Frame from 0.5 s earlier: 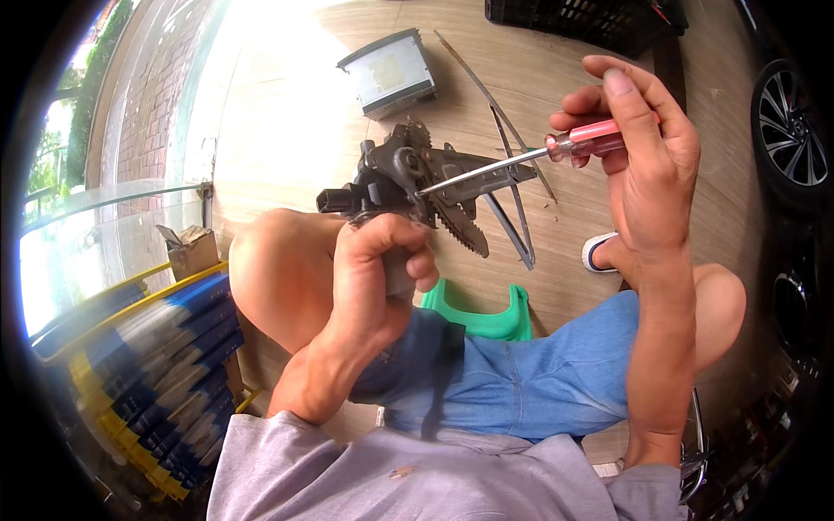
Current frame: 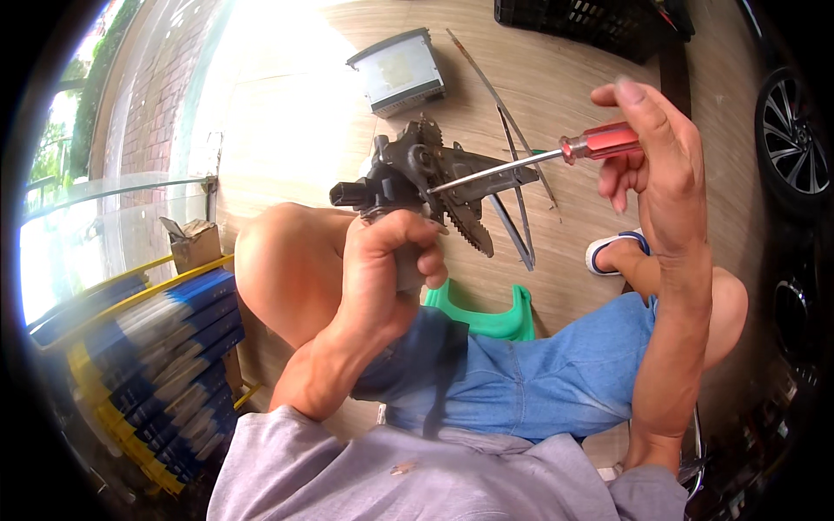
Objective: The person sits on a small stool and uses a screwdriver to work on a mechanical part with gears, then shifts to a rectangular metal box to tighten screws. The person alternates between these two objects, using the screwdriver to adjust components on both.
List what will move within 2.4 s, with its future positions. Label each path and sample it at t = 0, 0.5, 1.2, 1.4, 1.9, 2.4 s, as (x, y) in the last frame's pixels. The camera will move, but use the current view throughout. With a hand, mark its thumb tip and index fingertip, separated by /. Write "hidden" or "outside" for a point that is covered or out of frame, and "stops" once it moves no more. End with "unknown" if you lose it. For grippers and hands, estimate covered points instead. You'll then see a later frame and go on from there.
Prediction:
red-handled screwdriver: (558, 152) (559, 149) (547, 142) (545, 145) (535, 144) (533, 143)
window regulator motor with toothed gear: (427, 181) (424, 179) (419, 175) (418, 176) (413, 179) (410, 182)
left hand: (423, 222)/(429, 219) (426, 222)/(432, 213) (420, 216)/(424, 216) (416, 216)/(420, 218) (413, 220)/(405, 226) (410, 220)/(405, 227)
right hand: (629, 86)/(599, 88) (614, 83)/(589, 85) (618, 82)/(600, 76) (598, 97)/(582, 91) (598, 78)/(587, 69) (589, 97)/(579, 75)

